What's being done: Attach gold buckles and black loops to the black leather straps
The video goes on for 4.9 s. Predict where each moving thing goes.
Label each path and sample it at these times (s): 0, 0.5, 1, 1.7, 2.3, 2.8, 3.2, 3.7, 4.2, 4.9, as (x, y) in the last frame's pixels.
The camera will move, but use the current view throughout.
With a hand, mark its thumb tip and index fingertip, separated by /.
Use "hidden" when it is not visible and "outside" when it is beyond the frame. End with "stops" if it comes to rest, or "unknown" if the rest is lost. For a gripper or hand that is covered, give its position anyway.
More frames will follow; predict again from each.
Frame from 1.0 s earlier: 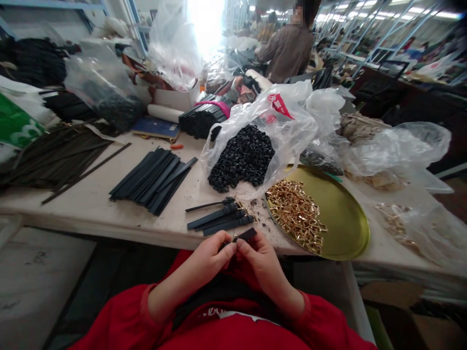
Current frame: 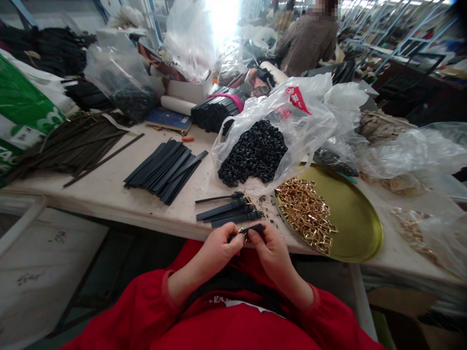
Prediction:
black leather strap: (248, 230) (238, 213) (226, 201) (234, 212) (236, 218) (231, 224) (237, 231) (240, 236) (241, 247) (242, 253)
gold buckle: (244, 234) (245, 213) hidden hidden hidden hidden (244, 227) (255, 232) hidden hidden
small black loop: hidden hidden hidden (247, 206) (242, 217) (241, 225) (242, 235) (243, 237) (241, 248) (242, 254)
left hand: (243, 236)/(238, 244) (241, 222)/(239, 215) (229, 203)/(228, 209) (238, 215)/(239, 219) (240, 221)/(244, 225) (236, 224)/(231, 221) (244, 233)/(241, 231) (242, 243)/(241, 238) (245, 252)/(247, 246) (243, 254)/(246, 252)
right hand: (248, 232)/(248, 235) (250, 206)/(245, 222) (243, 184)/(242, 185) (245, 208)/(252, 210) (245, 216)/(246, 217) (245, 220)/(241, 221) (245, 227)/(252, 233) (246, 230)/(249, 234) (246, 244)/(247, 247) (245, 253)/(246, 256)

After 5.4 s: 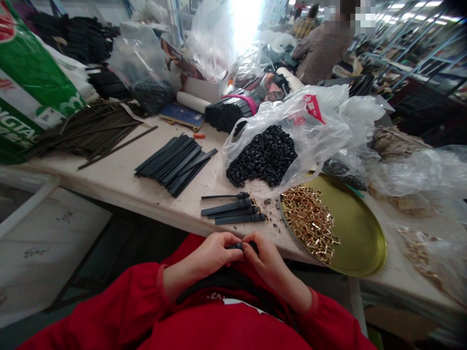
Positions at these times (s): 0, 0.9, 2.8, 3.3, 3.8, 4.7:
black leather strap: (193, 164) (193, 164) (193, 164) (193, 164) (193, 164) (197, 150)

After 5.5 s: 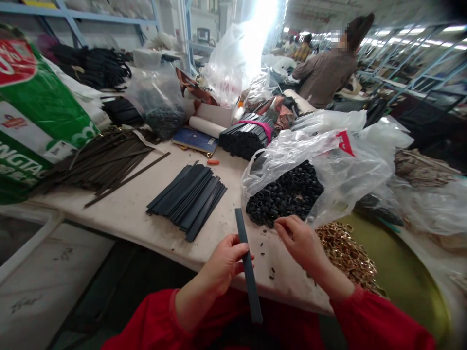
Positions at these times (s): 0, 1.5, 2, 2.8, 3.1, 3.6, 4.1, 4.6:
black leather strap: (247, 264) (259, 305) (256, 287) (265, 260) (281, 273) (295, 291) (287, 273) (301, 283)
small black loop: hidden hidden hidden (285, 244) (297, 262) (297, 288) hidden hidden
left hand: (249, 249)/(247, 244) (250, 258)/(261, 260) (268, 256)/(269, 251) (271, 259)/(269, 267) (284, 274)/(280, 286) (297, 298)/(296, 304) (295, 277)/(292, 282) (305, 286)/(298, 299)
right hand: (277, 224)/(275, 223) (264, 338)/(266, 328) (291, 231)/(289, 228) (287, 246)/(290, 248) (302, 267)/(299, 259) (306, 296)/(300, 277) (340, 267)/(338, 261) (349, 266)/(342, 261)

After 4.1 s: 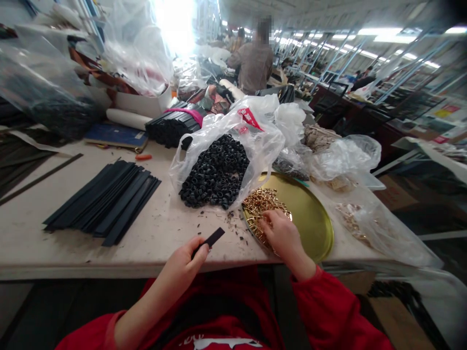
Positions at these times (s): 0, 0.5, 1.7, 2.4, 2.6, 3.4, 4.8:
black leather strap: (207, 244) (216, 248) (216, 249) (212, 255) (211, 258) (216, 268) (203, 245)
gold buckle: hidden (258, 218) (214, 262) (211, 260) (210, 259) (207, 271) hidden
left hand: (210, 245)/(214, 250) (219, 249)/(215, 262) (212, 258)/(210, 268) (210, 263)/(209, 273) (210, 262)/(208, 275) (211, 275)/(207, 289) (204, 247)/(207, 256)
right hand: (256, 225)/(256, 221) (258, 221)/(256, 219) (219, 244)/(219, 252) (211, 269)/(211, 259) (210, 270)/(212, 262) (214, 278)/(216, 279) (211, 235)/(211, 246)

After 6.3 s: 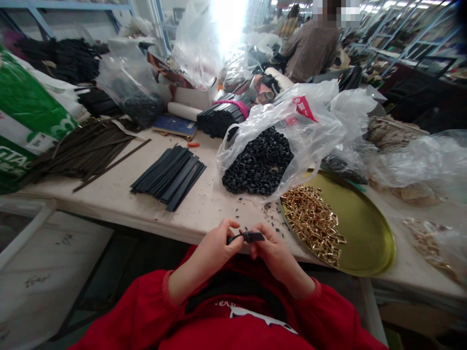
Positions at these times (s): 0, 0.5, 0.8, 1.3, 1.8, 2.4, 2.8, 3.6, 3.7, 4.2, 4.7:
black leather strap: (244, 236) (247, 243) (249, 252) (248, 263) (244, 232) (224, 216) stops
gold buckle: hidden (263, 237) (267, 247) hidden hidden (253, 220) stops
small black loop: (247, 236) (249, 243) (250, 251) (249, 263) (248, 242) (248, 220) stops
black leather strap: hidden hidden hidden hidden hidden (183, 171) (199, 187) (241, 218) (244, 222) (253, 229) (247, 224)
small black loop: hidden hidden hidden hidden hidden hidden hidden (256, 213) (257, 216) (252, 230) hidden
left hand: (242, 238)/(239, 229) (251, 249)/(249, 247) (251, 257)/(251, 250) (251, 268)/(254, 255) (244, 240)/(240, 256) (191, 179)/(190, 179) (203, 185)/(202, 188) (239, 220)/(237, 227) (241, 224)/(238, 232) (250, 235)/(250, 237) (245, 228)/(247, 233)
right hand: (256, 231)/(251, 240) (253, 236)/(260, 242) (254, 247)/(252, 249) (252, 258)/(247, 255) (247, 234)/(241, 230) (261, 204)/(258, 204) (263, 192)/(263, 191) (257, 210)/(251, 211) (260, 212)/(250, 213) (255, 230)/(252, 233) (296, 212)/(296, 209)

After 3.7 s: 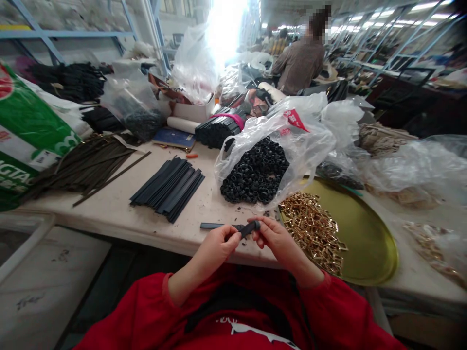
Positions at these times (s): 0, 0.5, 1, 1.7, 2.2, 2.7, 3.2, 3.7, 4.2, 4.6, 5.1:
black leather strap: (242, 231) (251, 239) (245, 234) (254, 227) (244, 232) (243, 235) (248, 237) (251, 238) (249, 245) (251, 247) (251, 250)
small black loop: (255, 226) (251, 240) hidden hidden hidden hidden hidden hidden hidden hidden hidden
gold buckle: hidden hidden hidden (269, 230) (252, 237) (250, 240) (249, 234) (246, 244) (246, 253) (243, 250) (244, 254)
left hand: (240, 234)/(237, 242) (249, 245)/(249, 247) (243, 238)/(246, 243) (262, 232)/(258, 237) (254, 240)/(250, 241) (248, 240)/(248, 240) (249, 242)/(254, 247) (248, 250)/(247, 256) (246, 250)/(245, 265) (248, 256)/(246, 269) (246, 257)/(243, 271)
right hand: (257, 221)/(249, 222) (253, 240)/(251, 243) (295, 219)/(295, 217) (270, 223)/(271, 226) (257, 238)/(252, 237) (246, 248)/(245, 239) (254, 231)/(247, 229) (251, 238)/(252, 241) (249, 250)/(250, 251) (248, 255)/(247, 254) (246, 260)/(247, 257)

